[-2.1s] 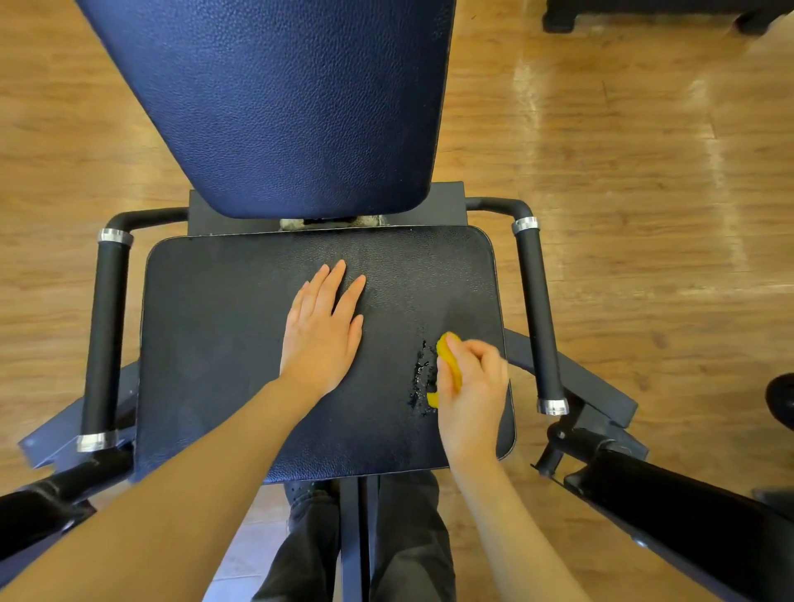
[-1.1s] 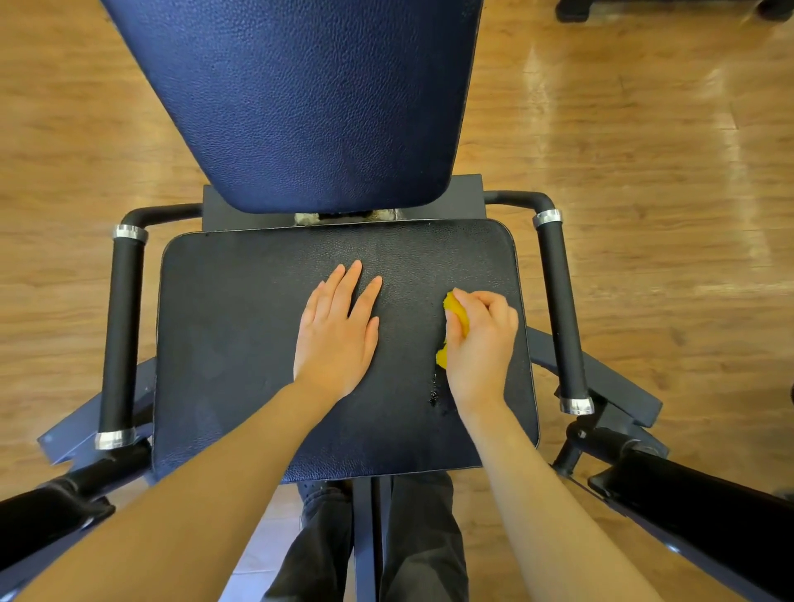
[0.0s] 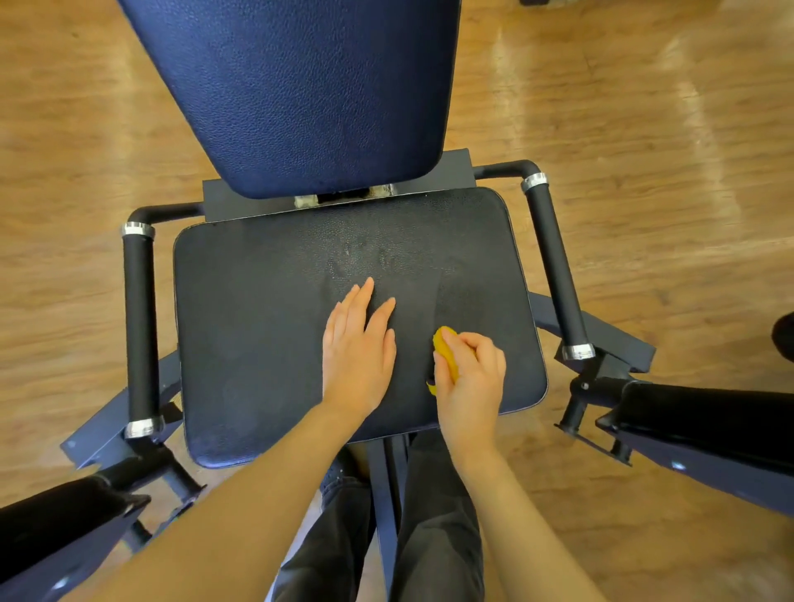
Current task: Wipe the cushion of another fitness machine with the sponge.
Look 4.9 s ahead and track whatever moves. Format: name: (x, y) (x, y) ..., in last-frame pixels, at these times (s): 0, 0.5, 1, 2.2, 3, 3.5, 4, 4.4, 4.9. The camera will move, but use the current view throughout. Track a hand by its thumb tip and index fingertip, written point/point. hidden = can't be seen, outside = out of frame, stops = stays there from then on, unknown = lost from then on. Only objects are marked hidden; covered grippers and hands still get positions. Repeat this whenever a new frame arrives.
yellow sponge: (443, 355) (441, 319) (439, 384) (476, 422) (498, 420) (474, 391) (502, 352) (500, 409) (518, 399)
right hand: (437, 355)/(446, 334) (438, 308)/(444, 289) (431, 375)/(436, 352) (468, 413)/(475, 394) (490, 410)/(493, 389) (469, 389)/(474, 365) (500, 342)/(505, 321) (491, 405)/(498, 381) (510, 399)/(520, 376)

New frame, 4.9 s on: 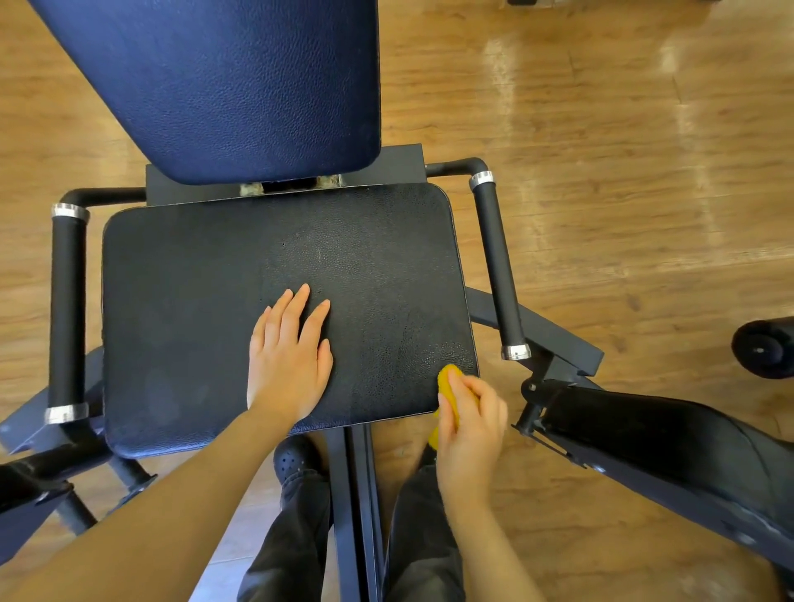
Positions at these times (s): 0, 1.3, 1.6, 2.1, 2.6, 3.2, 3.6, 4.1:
yellow sponge: (447, 397) (457, 345) (452, 259) (443, 205) (442, 200) (448, 211) (445, 206) (451, 226)
left hand: (322, 335)/(315, 304) (329, 330)/(327, 300) (366, 265)/(361, 233) (399, 238)/(386, 210) (401, 230)/(386, 208) (400, 229)/(384, 206) (402, 229)/(385, 206) (397, 236)/(385, 205)
right hand: (439, 397)/(451, 374) (458, 333)/(466, 315) (453, 245)/(458, 226) (444, 204)/(449, 186) (436, 202)/(446, 175) (448, 222)/(449, 194) (446, 218)/(452, 191) (448, 238)/(459, 210)

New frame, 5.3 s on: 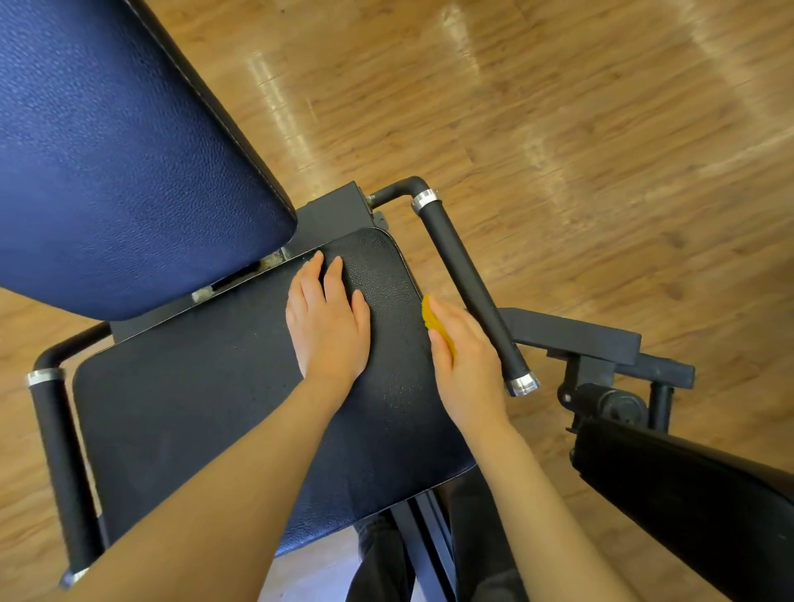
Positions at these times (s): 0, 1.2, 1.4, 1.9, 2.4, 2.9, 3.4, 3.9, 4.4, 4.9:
yellow sponge: (435, 324) (461, 367) (455, 360) (492, 448) (489, 439) (476, 452) (474, 446) (473, 440) (476, 435) (456, 476)
left hand: (350, 292)/(330, 263) (393, 385)/(369, 344) (394, 385)/(369, 345) (393, 386)/(369, 345) (388, 392)/(373, 349) (359, 428)/(356, 381) (356, 428)/(354, 383) (356, 429)/(354, 381) (355, 427)/(357, 382) (355, 438)/(358, 384)
right hand: (433, 328)/(432, 295) (455, 370)/(453, 334) (448, 357)/(447, 326) (485, 445)/(490, 413) (486, 436)/(485, 405) (455, 439)/(492, 412) (451, 435)/(489, 408) (451, 434)/(488, 407) (456, 435)/(493, 411) (436, 477)/(489, 470)

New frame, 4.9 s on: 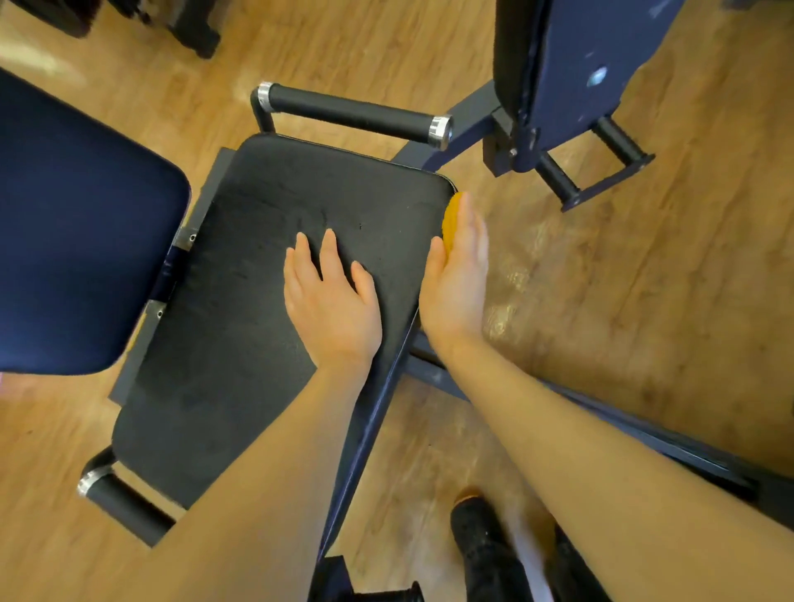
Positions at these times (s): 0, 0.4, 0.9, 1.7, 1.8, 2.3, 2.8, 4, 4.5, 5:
yellow sponge: (452, 223) (458, 257) (429, 299) (414, 355) (415, 353) (408, 369) (400, 388) (339, 537) (345, 528) (320, 483)
left hand: (348, 263)/(322, 235) (349, 267)/(323, 238) (349, 267)/(323, 238) (348, 267)/(325, 239) (349, 268)/(325, 239) (346, 350)/(346, 309) (344, 372)/(344, 328) (302, 438)/(302, 395) (304, 438)/(304, 392) (267, 442)/(267, 401)
right hand: (438, 239)/(468, 193) (453, 267)/(475, 233) (421, 316)/(437, 280) (408, 361)/(426, 330) (412, 359)/(427, 329) (401, 377)/(419, 344) (396, 399)/(414, 367) (330, 546)/(350, 503) (336, 527)/(355, 491) (315, 491)/(318, 447)

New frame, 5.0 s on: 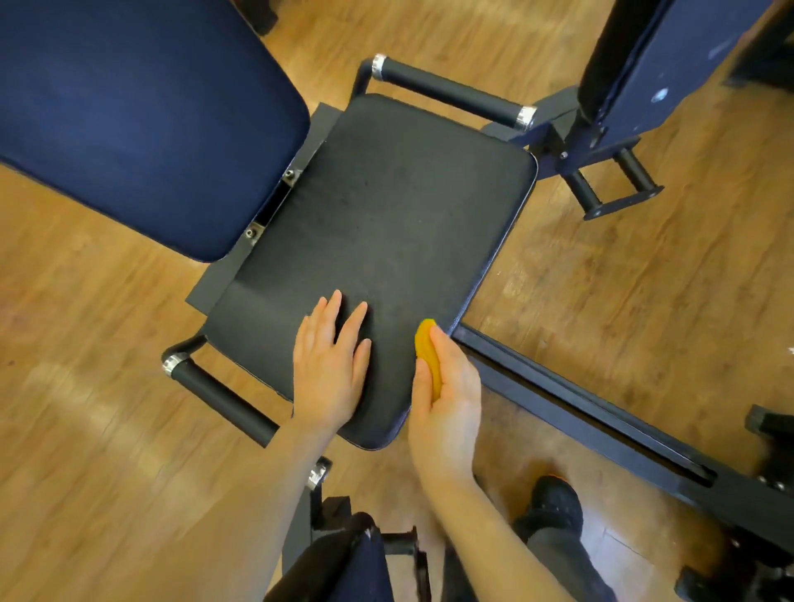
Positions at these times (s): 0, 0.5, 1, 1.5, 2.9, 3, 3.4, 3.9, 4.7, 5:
yellow sponge: (427, 353) (324, 276) (353, 268) (270, 303) (216, 345) (209, 337) (238, 361) (217, 347) (266, 380) (286, 401)
left hand: (360, 335)/(356, 307) (305, 318)/(290, 291) (345, 250)/(304, 242) (277, 305)/(245, 294) (217, 345)/(198, 343) (207, 341)/(193, 336) (245, 364)/(220, 359) (221, 351)/(201, 347) (272, 387)/(250, 383) (290, 406)/(272, 400)
right hand: (420, 360)/(429, 324) (319, 291)/(318, 261) (368, 205)/(364, 186) (310, 241)/(303, 233) (254, 321)/(240, 304) stops

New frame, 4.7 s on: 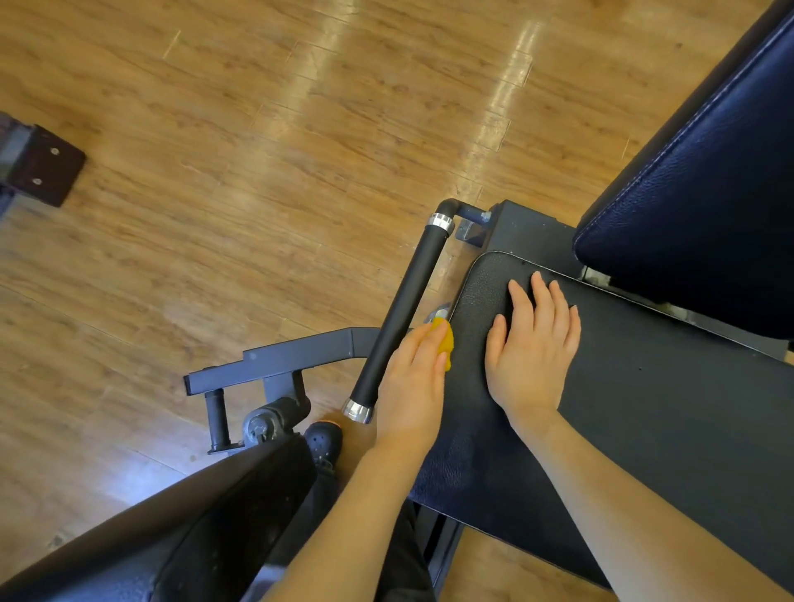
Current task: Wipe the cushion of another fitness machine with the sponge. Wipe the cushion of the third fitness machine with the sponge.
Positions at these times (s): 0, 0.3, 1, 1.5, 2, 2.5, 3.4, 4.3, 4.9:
yellow sponge: (443, 341) (426, 373) (427, 374) (415, 404) (395, 460) (395, 458) outside hidden hidden
left hand: (438, 352)/(436, 320) (423, 382)/(422, 351) (424, 384)/(426, 349) (419, 419)/(415, 384) (396, 478)/(392, 436) (392, 474)/(387, 439) outside unknown
right hand: (508, 314)/(520, 284) (506, 316)/(519, 285) (468, 377)/(484, 340) (468, 377)/(484, 340) (469, 378)/(483, 341) (465, 376)/(481, 341) outside unknown

